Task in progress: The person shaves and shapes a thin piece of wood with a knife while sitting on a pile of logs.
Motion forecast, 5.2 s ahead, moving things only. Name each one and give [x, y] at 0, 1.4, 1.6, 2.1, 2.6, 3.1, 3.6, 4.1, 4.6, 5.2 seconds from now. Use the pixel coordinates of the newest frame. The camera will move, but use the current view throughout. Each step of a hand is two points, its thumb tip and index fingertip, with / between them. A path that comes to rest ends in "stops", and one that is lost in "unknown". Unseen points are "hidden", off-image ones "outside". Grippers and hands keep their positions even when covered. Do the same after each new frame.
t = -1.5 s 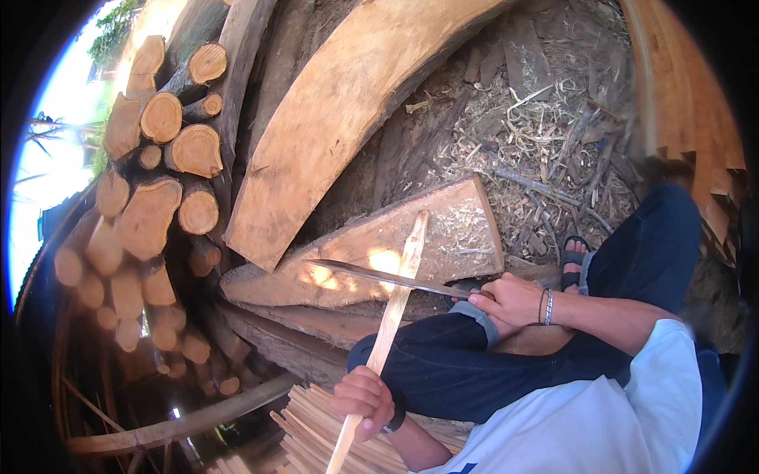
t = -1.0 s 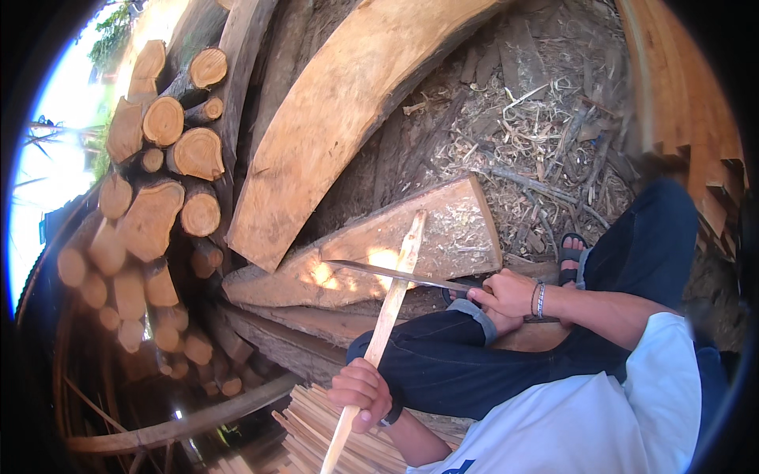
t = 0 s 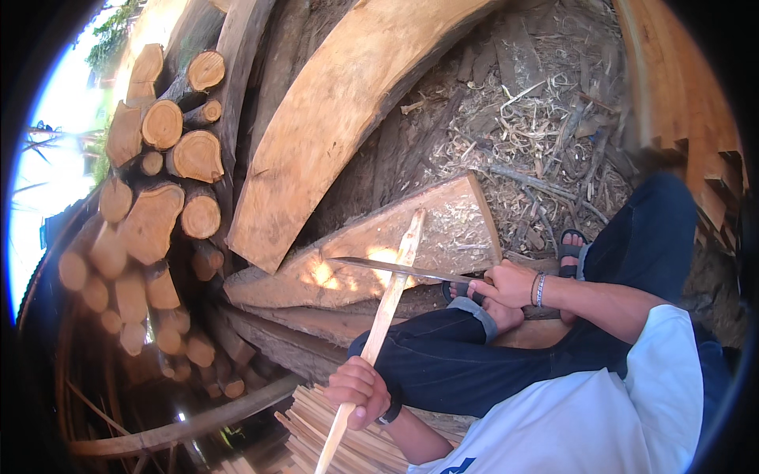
long thin pale wooden stick: [374, 344] [369, 346] [372, 342] [369, 344] [367, 346] [366, 347] [370, 350] [334, 352] [324, 342] [376, 330]
long-bladed knife: [422, 273] [427, 277] [405, 267] [429, 275] [405, 270] [430, 275] [415, 279] [412, 231] [404, 244] [416, 266]
left hand: [362, 409]/[363, 404] [353, 408]/[356, 404] [352, 404]/[357, 402] [350, 403]/[355, 401] [348, 403]/[353, 402] [349, 404]/[354, 403] [352, 410]/[357, 408] [318, 383]/[330, 385] [321, 358]/[332, 362] [355, 386]/[365, 383]
right hand: [473, 287]/[493, 292] [477, 285]/[495, 295] [476, 284]/[492, 292] [479, 283]/[495, 291] [474, 285]/[489, 294] [476, 285]/[494, 294] [471, 291]/[491, 298] [471, 254]/[493, 270] [471, 267]/[487, 279] [472, 283]/[487, 288]

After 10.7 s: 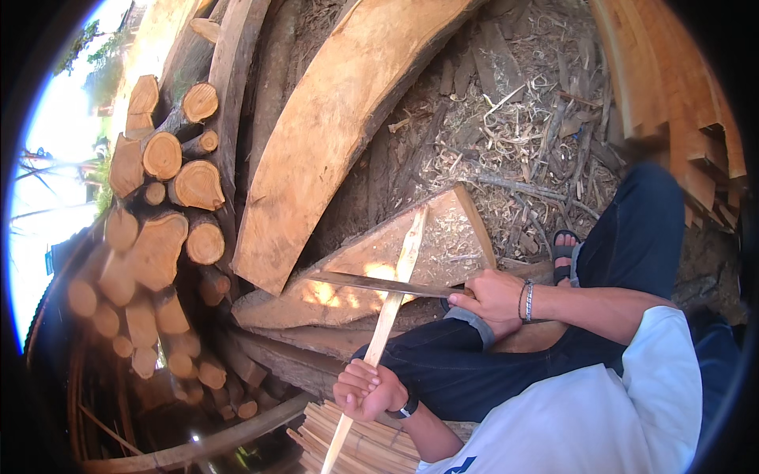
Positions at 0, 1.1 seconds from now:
long-bladed knife: [403, 288] [387, 281]

